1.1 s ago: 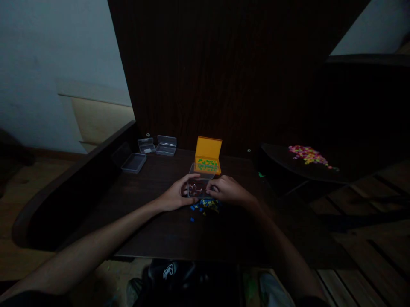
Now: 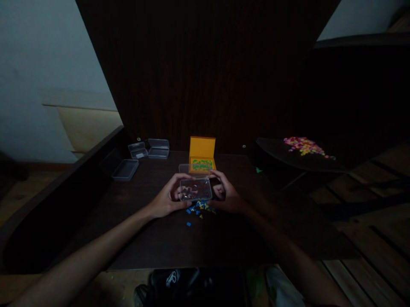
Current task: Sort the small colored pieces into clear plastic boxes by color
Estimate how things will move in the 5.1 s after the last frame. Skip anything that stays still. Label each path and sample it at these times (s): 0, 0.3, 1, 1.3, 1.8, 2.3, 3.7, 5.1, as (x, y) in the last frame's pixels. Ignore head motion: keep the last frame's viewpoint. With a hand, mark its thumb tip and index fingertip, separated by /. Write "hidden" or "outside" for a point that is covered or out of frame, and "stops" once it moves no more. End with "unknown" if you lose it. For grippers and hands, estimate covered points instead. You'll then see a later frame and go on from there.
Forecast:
clear plastic box of brown pieces: (195, 188) (194, 185) (198, 179) (198, 179) (197, 180) (197, 181) (173, 165) (178, 163)
left hand: (190, 204)/(189, 180) (190, 201)/(186, 177) (188, 191)/(179, 167) (189, 192)/(179, 166) (188, 192)/(178, 167) (189, 193)/(178, 166) (174, 175)/(159, 154) (175, 171)/(167, 156)
right hand: (208, 203)/(210, 171) (206, 200)/(211, 167) (208, 192)/(214, 165) (208, 193)/(210, 168) (208, 194)/(210, 169) (207, 194)/(209, 169) (209, 185)/(207, 178) (209, 187)/(205, 185)

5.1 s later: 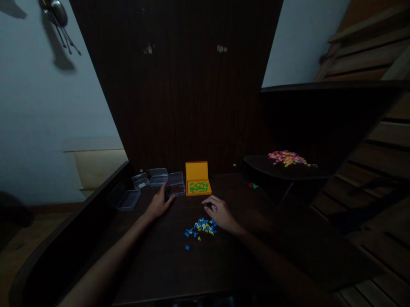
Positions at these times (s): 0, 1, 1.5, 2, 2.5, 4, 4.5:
clear hinged plastic box: (158, 178) (156, 180) (155, 181) (155, 179) (193, 199) stops
left hand: (174, 196)/(166, 183) (162, 187)/(163, 184) (160, 187)/(162, 187) (158, 183)/(163, 182) (188, 207)/(197, 202) (188, 203)/(187, 187) (192, 207)/(181, 183)
right hand: (205, 208)/(201, 206) (206, 208)/(202, 207) (205, 207)/(201, 207) (206, 208)/(201, 202) (203, 209)/(209, 186) (204, 210)/(202, 194) (205, 209)/(202, 192)

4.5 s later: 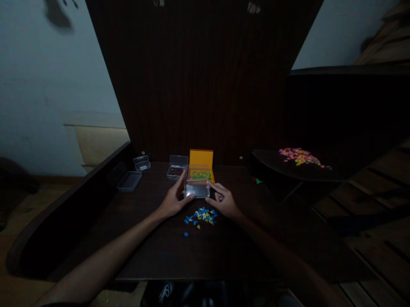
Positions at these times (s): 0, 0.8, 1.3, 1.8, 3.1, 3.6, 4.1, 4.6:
small blue piece: hidden hidden hidden hidden (214, 213) (215, 212) (215, 209) (216, 205)
right hand: (207, 199)/(206, 181) (209, 200)/(206, 183) (209, 196)/(206, 185) (214, 193)/(209, 188) (216, 216)/(213, 212) (216, 216)/(214, 213) (217, 213)/(215, 209) (216, 208)/(216, 205)

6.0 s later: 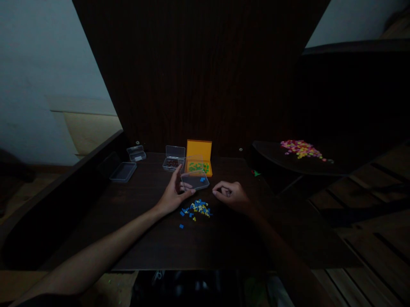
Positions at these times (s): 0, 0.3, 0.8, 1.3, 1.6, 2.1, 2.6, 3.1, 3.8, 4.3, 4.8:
clear hinged plastic box: (195, 181) (193, 180) (192, 180) (195, 183) (201, 190) (203, 192) (199, 187) (192, 181) stops
small blue piece: hidden hidden (205, 203) (206, 192) (209, 190) (208, 191) (207, 189) (200, 182) stops
left hand: (195, 191)/(182, 164) (193, 189)/(180, 164) (193, 189)/(180, 165) (195, 193)/(184, 167) (199, 202)/(192, 172) (201, 206)/(195, 173) (197, 198)/(190, 170) (192, 189)/(182, 167) stops
right hand: (213, 192)/(214, 194) (206, 205)/(204, 203) (207, 205)/(205, 204) (208, 195)/(207, 194) (211, 189)/(210, 189) (210, 192)/(208, 192) (213, 187)/(211, 189) (207, 204)/(200, 200) (207, 207)/(203, 205) (209, 206)/(206, 205) (207, 207)/(201, 204)

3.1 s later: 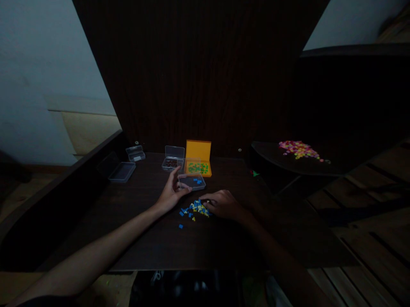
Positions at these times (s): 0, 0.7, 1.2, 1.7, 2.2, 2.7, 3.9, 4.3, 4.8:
clear hinged plastic box: (192, 182) (193, 183) (193, 182) (193, 183) (193, 184) (194, 184) (204, 194) (200, 191) (192, 182)
small blue piece: hidden hidden hidden hidden (202, 205) (206, 195) (204, 199) (204, 190) (198, 180)
left hand: (191, 189)/(181, 167) (192, 190)/(182, 168) (192, 191)/(183, 169) (193, 192)/(184, 169) (193, 192)/(184, 169) (194, 193)/(185, 170) (203, 208)/(198, 180) (199, 202)/(193, 175) (192, 191)/(185, 172)
right hand: (206, 204)/(200, 200) (206, 207)/(202, 205) (208, 206)/(205, 205) (206, 207)/(201, 204) (205, 207)/(202, 207) (207, 198)/(205, 197) (205, 201)/(202, 198) (208, 193)/(207, 195) (211, 217)/(209, 208)

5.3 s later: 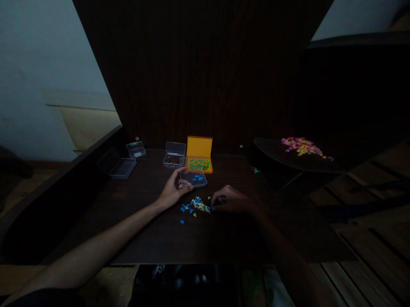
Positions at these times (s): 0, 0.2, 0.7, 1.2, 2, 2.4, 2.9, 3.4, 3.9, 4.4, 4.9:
right hand: (213, 210)/(212, 207) (214, 210)/(211, 205) (212, 209)/(213, 205) (214, 207)/(212, 205) (211, 208)/(207, 206) (211, 210)/(209, 206) (211, 208)/(209, 205) (211, 206)/(211, 204) (211, 205)/(212, 204) stops

